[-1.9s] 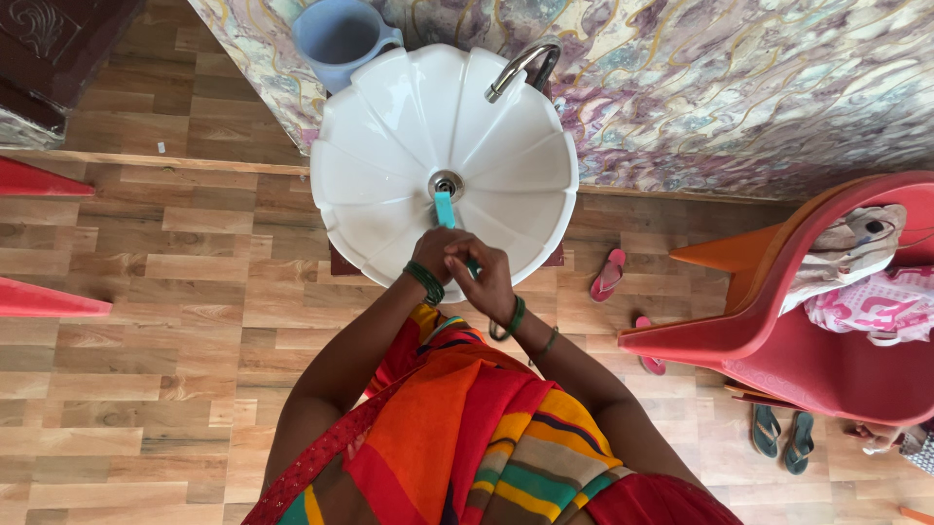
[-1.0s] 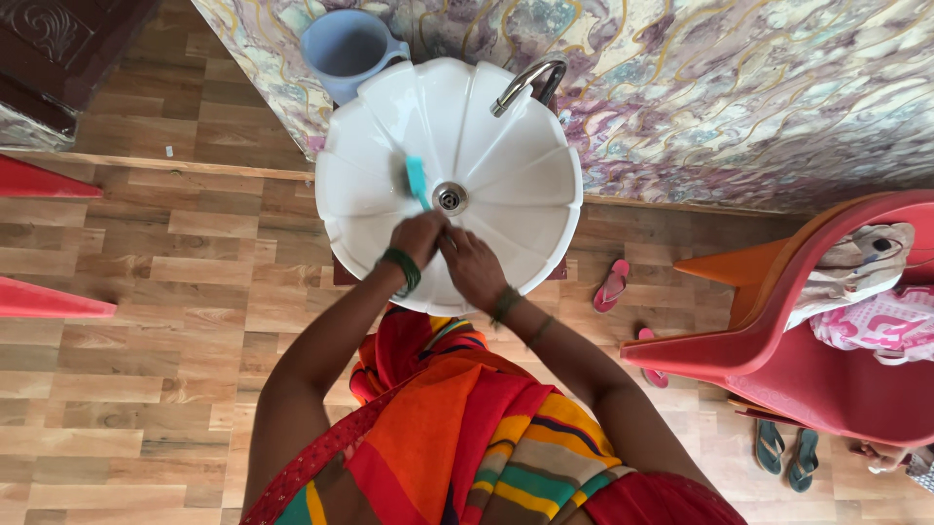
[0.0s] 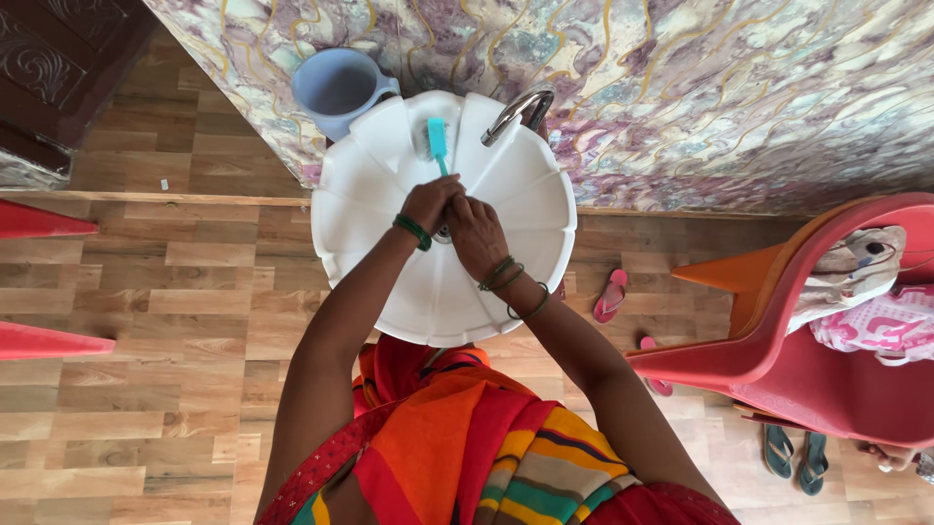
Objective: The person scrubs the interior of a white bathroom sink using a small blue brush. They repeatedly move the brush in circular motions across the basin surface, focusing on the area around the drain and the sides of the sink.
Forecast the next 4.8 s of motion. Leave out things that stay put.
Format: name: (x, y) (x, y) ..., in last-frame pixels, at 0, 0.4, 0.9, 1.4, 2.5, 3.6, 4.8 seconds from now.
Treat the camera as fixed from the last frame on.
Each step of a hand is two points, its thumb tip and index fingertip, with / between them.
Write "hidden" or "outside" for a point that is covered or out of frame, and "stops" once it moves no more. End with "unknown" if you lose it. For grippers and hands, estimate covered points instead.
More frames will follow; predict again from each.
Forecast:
small blue scrub brush: (439, 150) (454, 189) (487, 205) (496, 205) (488, 216) (480, 217) (476, 227)
left hand: (453, 202)/(461, 194) (469, 234)/(476, 227) (497, 242)/(505, 238) (498, 246)/(507, 244) (494, 258)/(504, 255) (490, 250)/(499, 245) (487, 258)/(498, 249)
right hand: (457, 228)/(449, 212) (474, 257)/(464, 241) (487, 271)/(483, 254) (494, 272)/(489, 253) (492, 282)/(489, 269) (497, 275)/(488, 263) (497, 279)/(485, 272)

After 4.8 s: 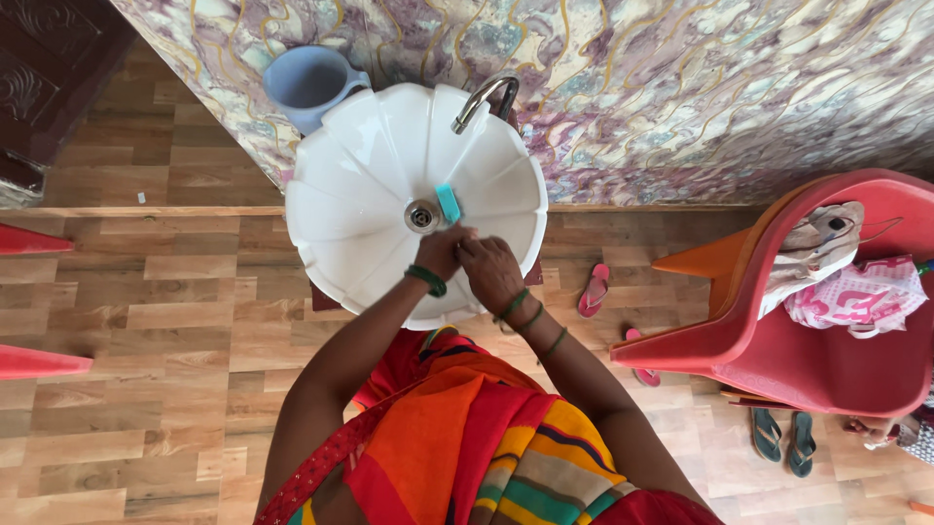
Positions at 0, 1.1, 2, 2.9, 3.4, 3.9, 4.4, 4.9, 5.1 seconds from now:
small blue scrub brush: (451, 213) (454, 188) (372, 131) (369, 194) (358, 185) (377, 225) (422, 247) (428, 263) (415, 231)
left hand: (465, 244)/(475, 235) (466, 220)/(477, 216) (396, 177)/(401, 177) (395, 232)/(397, 232) (382, 220)/(384, 223) (406, 258)/(409, 255) (446, 273)/(449, 272) (447, 290)/(452, 287) (436, 257)/(439, 256)
right hand: (473, 262)/(461, 256) (469, 241)/(462, 233) (408, 205)/(397, 190) (411, 257)/(395, 242) (404, 251)/(385, 233) (425, 281)/(406, 266) (458, 295)/(449, 291) (462, 309)/(452, 305) (441, 282)/(433, 275)

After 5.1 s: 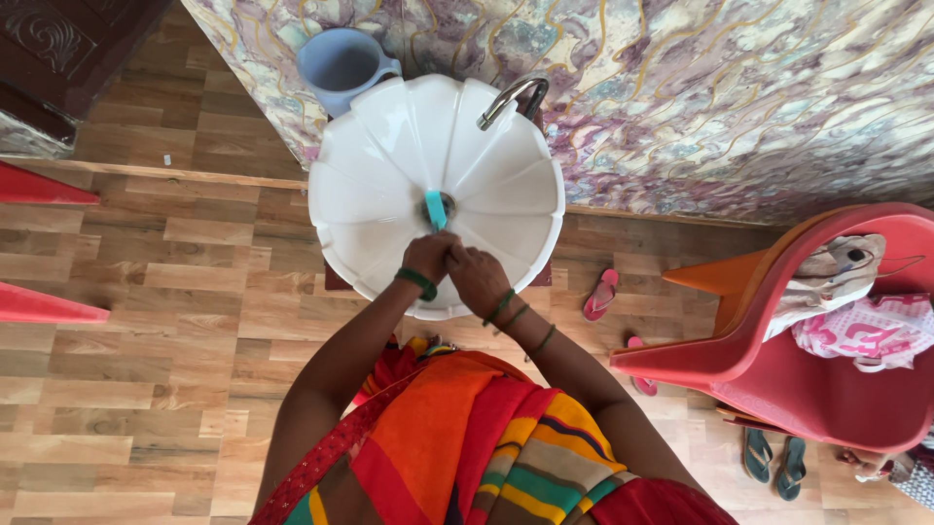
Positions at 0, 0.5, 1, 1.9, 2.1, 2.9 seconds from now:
small blue scrub brush: (438, 220) (478, 223) (446, 252) (431, 227) (451, 251) (415, 229)
left hand: (455, 248)/(458, 248) (488, 252)/(495, 248) (461, 285)/(463, 284) (451, 254)/(452, 257) (467, 283)/(472, 277) (436, 261)/(438, 263)
right hand: (460, 273)/(452, 265) (487, 274)/(484, 268) (473, 308)/(464, 301) (458, 276)/(450, 270) (476, 304)/(470, 297) (448, 288)/(439, 278)

